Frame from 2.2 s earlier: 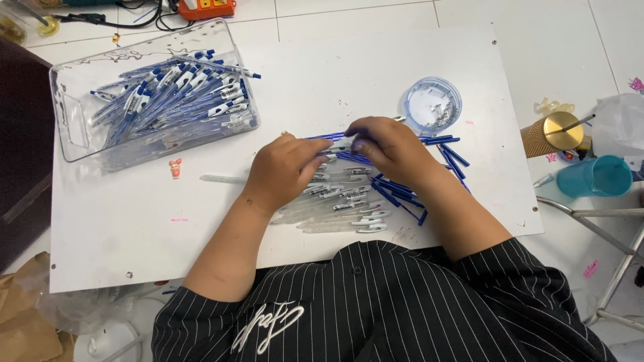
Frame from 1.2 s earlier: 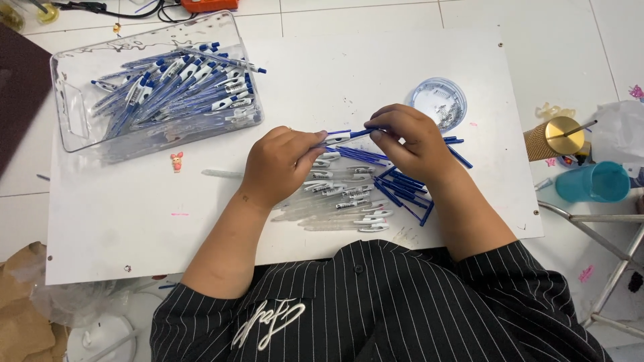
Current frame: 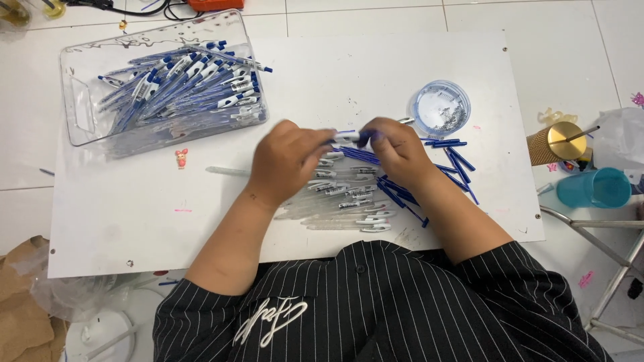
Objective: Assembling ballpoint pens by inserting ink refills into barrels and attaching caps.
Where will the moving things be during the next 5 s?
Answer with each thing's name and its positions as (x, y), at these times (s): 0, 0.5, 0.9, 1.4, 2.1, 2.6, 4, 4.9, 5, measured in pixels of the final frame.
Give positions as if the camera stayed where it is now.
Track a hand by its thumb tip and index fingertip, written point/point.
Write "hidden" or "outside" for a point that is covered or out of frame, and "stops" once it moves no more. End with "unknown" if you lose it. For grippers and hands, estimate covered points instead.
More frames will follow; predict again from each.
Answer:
clear pen with white clip: (330, 139) (327, 139) (286, 105) hidden hidden hidden hidden hidden hidden
clear pen with white clip: hidden hidden hidden (305, 154) (316, 156) (315, 157) (330, 137) (324, 134) (322, 132)
blue plastic pen plunger: (360, 137) (358, 131) (314, 101) hidden hidden hidden hidden hidden hidden
left hand: (325, 146)/(331, 134) (327, 144)/(332, 130) (276, 108)/(280, 96) (290, 117)/(297, 105) (317, 159)/(319, 151) (313, 156)/(314, 148) (326, 139)/(331, 131) (323, 137)/(326, 129) (322, 135)/(324, 127)
right hand: (374, 125)/(358, 142) (367, 127)/(364, 125) (422, 90)/(419, 87) (447, 76)/(448, 68) (426, 110)/(425, 95) (425, 115)/(421, 98) (364, 129)/(362, 125) (358, 150)/(352, 138) (359, 145)/(354, 135)

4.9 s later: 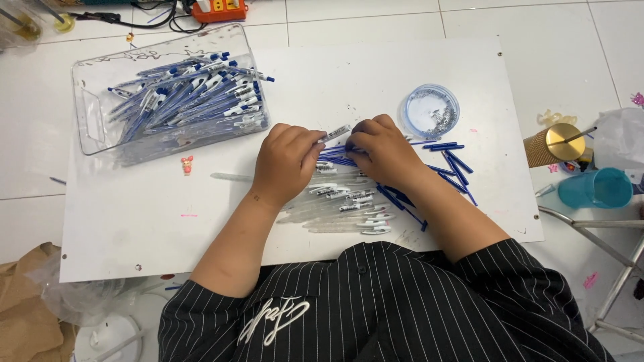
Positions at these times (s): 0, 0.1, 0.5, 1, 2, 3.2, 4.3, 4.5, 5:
clear pen with white clip: (322, 140) (320, 138) (313, 131) (322, 138) (321, 140) (331, 153) (333, 152) (332, 152) hidden
thin blue ink refill: (344, 151) (345, 149) (384, 107) (336, 133) hidden hidden hidden hidden hidden
blue plastic pen plunger: hidden hidden hidden hidden (396, 145) (362, 148) (366, 146) (365, 145) hidden
left hand: (322, 143)/(324, 135) (321, 141)/(323, 133) (310, 132)/(315, 124) (321, 141)/(324, 134) (321, 143)/(322, 136) (334, 155)/(336, 147) (332, 155)/(332, 146) (332, 153)/(332, 144) (230, 97)/(225, 78)
right hand: (356, 156)/(351, 144) (357, 150)/(352, 141) (406, 101)/(395, 100) (357, 150)/(356, 109) (399, 158)/(393, 143) (363, 149)/(361, 141) (370, 131)/(367, 158) (369, 129)/(363, 153) (392, 111)/(385, 109)

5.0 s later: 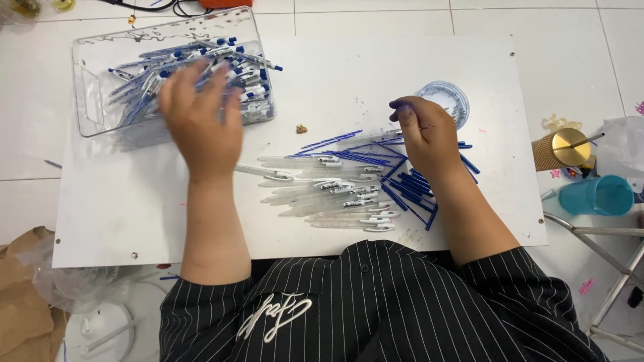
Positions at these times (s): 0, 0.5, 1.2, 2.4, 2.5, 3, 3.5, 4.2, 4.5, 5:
clear pen with white clip: (302, 160) (309, 157) (315, 153) (322, 130) (318, 125) (320, 129) (320, 129) (320, 129) (325, 137) (330, 135)
thin blue ink refill: hidden hidden hidden hidden (345, 148) (347, 140) (388, 108) hidden hidden hidden
blue plastic pen plunger: hidden hidden hidden hidden hidden hidden hidden (443, 144) (437, 143) (392, 124)
left hand: (234, 86)/(230, 66) (307, 156)/(311, 152) (314, 156)/(320, 149) (319, 137)/(322, 128) (315, 131)/(319, 122) (315, 133)/(320, 124) (316, 132)/(321, 123) (318, 134)/(324, 120) (324, 142)/(329, 130) (330, 139)/(334, 127)
right hand: (401, 107)/(393, 104) (445, 105)/(449, 100) (434, 101)/(434, 93) (357, 141)/(356, 130) (353, 151)/(348, 142) (372, 137)/(365, 130) (435, 89)/(424, 91) (435, 109)/(437, 91) (438, 159)/(432, 142) (391, 131)/(389, 122)

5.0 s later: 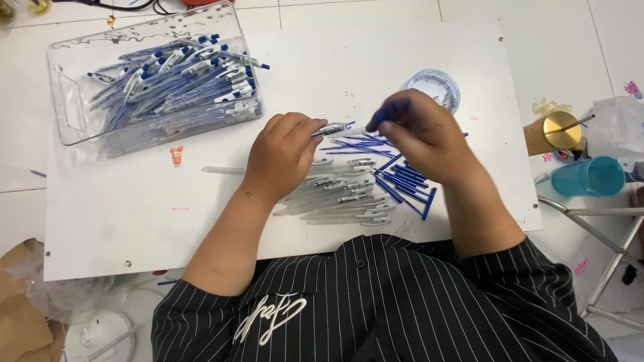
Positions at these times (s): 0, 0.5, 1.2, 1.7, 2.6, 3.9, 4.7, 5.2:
clear pen with white clip: (366, 129) (366, 129) (366, 129) (366, 129) (366, 129) (350, 134) (347, 109) (347, 114)
blue plastic pen plunger: (380, 119) (363, 125) (358, 123) (352, 122) hidden hidden hidden hidden
left hand: (319, 135)/(323, 123) (320, 138)/(324, 126) (320, 134)/(325, 125) (315, 133)/(320, 123) (314, 154)/(310, 147) (318, 135)/(322, 131) (303, 117)/(313, 111) (307, 121)/(316, 114)
right hand: (381, 125)/(378, 116) (360, 127)/(359, 118) (368, 122)/(363, 116) (358, 119)/(356, 110) (442, 88)/(447, 83) (425, 101)/(427, 88) (395, 98)/(390, 92) (388, 102)/(384, 97)

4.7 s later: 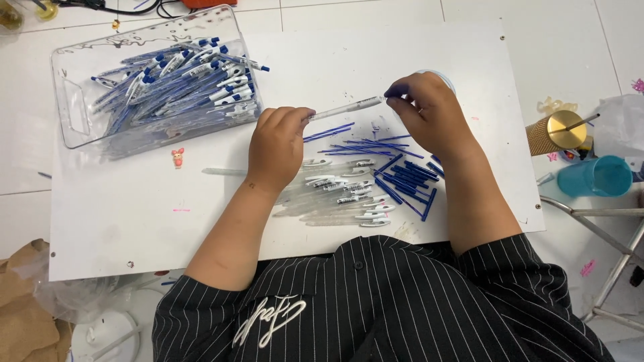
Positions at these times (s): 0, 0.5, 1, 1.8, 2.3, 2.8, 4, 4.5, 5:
clear pen with white clip: (344, 109) (344, 114) (347, 114) (333, 98) (338, 105) (333, 101) (344, 111) (346, 110) (340, 108)
thin blue ink refill: hidden hidden hidden (331, 131) (341, 129) (409, 81) (340, 114) (342, 114) (336, 110)
blue plastic pen plunger: hidden hidden hidden hidden hidden hidden (465, 147) (400, 100) (394, 98)
left hand: (301, 117)/(312, 111) (306, 121)/(314, 114) (310, 126)/(319, 120) (303, 121)/(310, 112) (309, 125)/(315, 115) (301, 126)/(309, 113) (311, 129)/(317, 122) (308, 126)/(317, 117) (305, 124)/(314, 115)
right hand: (394, 97)/(388, 91) (387, 102)/(382, 96) (386, 91)/(381, 98) (353, 127)/(346, 106) (360, 123)/(358, 114) (461, 60)/(455, 60) (468, 157)/(466, 146) (422, 99)/(415, 96) (410, 102)/(413, 93)

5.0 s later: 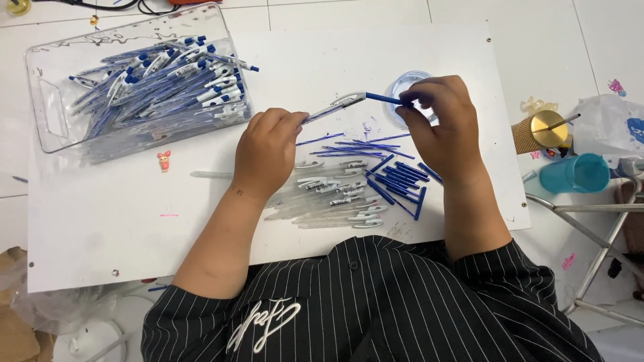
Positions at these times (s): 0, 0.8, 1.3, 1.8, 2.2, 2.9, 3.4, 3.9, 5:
clear pen with white clip: (330, 109) (340, 122) (338, 117) (338, 124) (338, 120) (345, 127) (347, 123) hidden hidden
thin blue ink refill: (326, 111) (336, 123) (335, 119) (334, 125) (334, 121) (341, 129) (343, 124) hidden hidden
blue plastic pen plunger: (384, 99) (392, 104) (396, 111) (387, 121) (383, 112) (383, 125) hidden hidden hidden
left hand: (295, 125)/(304, 115) (298, 128)/(311, 119) (297, 126)/(310, 118) (291, 131)/(310, 122) (291, 126)/(307, 119) (297, 131)/(313, 127) (301, 130)/(315, 124) (159, 100)/(161, 84) (324, 222)/(309, 164)
right hand: (401, 103)/(404, 94) (385, 111)/(385, 98) (386, 113)/(392, 99) (378, 123)/(375, 111) (390, 110)/(391, 96) (391, 110)/(385, 146) (401, 98)/(379, 138) (527, 77)/(430, 66) (482, 78)/(458, 62)

